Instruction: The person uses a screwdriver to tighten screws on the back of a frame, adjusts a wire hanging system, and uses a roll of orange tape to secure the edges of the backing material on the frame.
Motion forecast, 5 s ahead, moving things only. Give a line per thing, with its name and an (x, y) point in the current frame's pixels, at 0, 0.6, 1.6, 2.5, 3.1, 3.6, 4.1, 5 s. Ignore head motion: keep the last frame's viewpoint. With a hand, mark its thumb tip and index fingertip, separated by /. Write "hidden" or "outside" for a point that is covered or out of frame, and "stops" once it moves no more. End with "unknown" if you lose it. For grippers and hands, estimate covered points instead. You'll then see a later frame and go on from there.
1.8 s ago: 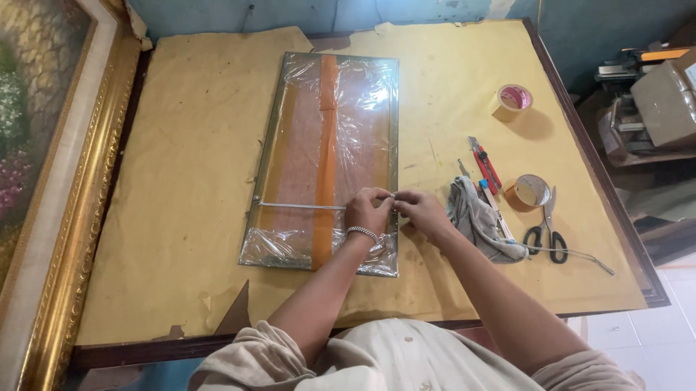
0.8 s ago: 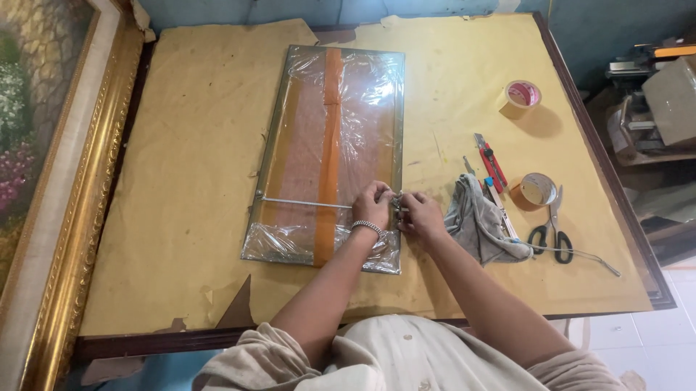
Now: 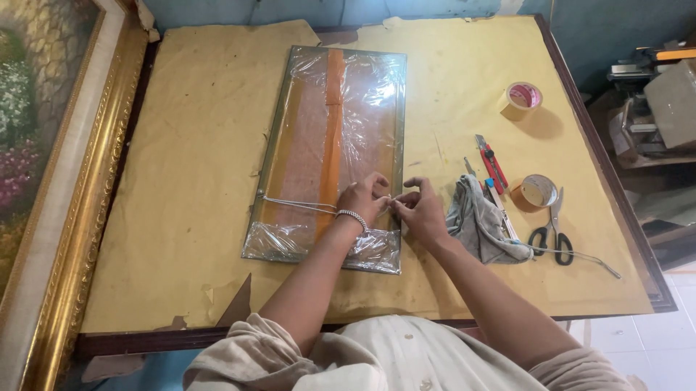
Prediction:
right hand: (393, 205)/(405, 185) (389, 211)/(396, 197) (396, 208)/(403, 200) (392, 209)/(404, 199) (394, 206)/(400, 196) (390, 203)/(409, 194) (399, 206)/(410, 198) (398, 208)/(406, 202)

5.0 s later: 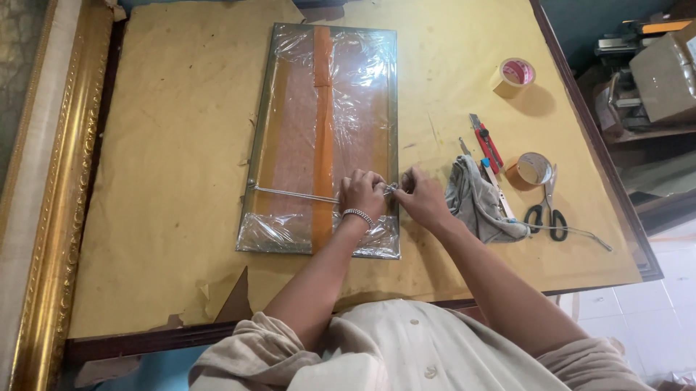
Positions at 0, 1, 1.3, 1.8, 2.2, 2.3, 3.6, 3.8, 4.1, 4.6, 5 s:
white hanging cord of the frame: (322, 198) (324, 196) (321, 208) (313, 219) (316, 219) (317, 219) (303, 214) (303, 214) (303, 214) (325, 222) (327, 174)
short white cord loop: (563, 229) (563, 229) (563, 229) (563, 229) (563, 229) (563, 229) (548, 208) (510, 201) (411, 200) (278, 259) (317, 228)
left hand: (384, 185)/(383, 186) (385, 189)/(380, 192) (365, 215)/(345, 211) (332, 261)/(324, 229) (331, 258)/(324, 232) (332, 256)/(324, 231) (531, 219)/(520, 199) (508, 188)/(507, 182) (374, 196)/(366, 191) (223, 271)/(217, 269) (275, 232)/(273, 225)
right hand: (396, 193)/(404, 185) (393, 180)/(393, 182) (385, 207)/(384, 183) (369, 239)/(375, 182) (367, 236)/(383, 178) (369, 235)/(390, 178) (556, 206)/(551, 203) (525, 197)/(517, 192) (455, 195)/(451, 196) (341, 231)/(335, 222) (335, 184)/(331, 179)

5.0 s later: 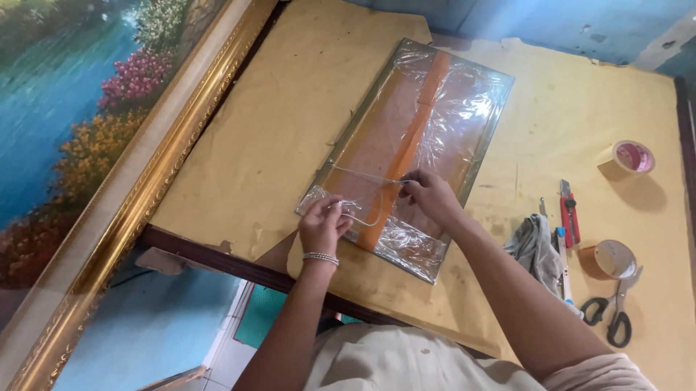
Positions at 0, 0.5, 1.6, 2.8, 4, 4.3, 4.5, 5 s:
white hanging cord of the frame: (396, 181) (392, 194) (396, 184) (386, 177) (382, 209) (373, 214) (369, 220) (365, 228)
short white cord loop: (372, 219) (394, 204) (403, 170) (397, 161) (353, 232) (325, 260) (317, 278) (305, 303)
left hand: (336, 206)/(337, 200) (388, 197)/(388, 191) (392, 179)/(383, 153) (391, 173)/(380, 140) (346, 279)/(353, 245) (343, 284)/(355, 252) (335, 274)/(361, 248) (338, 274)/(361, 250)
right hand: (404, 188)/(401, 183) (407, 197)/(415, 181) (409, 152)/(416, 127) (404, 160)/(409, 141) (327, 265)/(336, 242) (302, 292)/(311, 273) (292, 321)/(302, 301) (282, 344)/(292, 344)

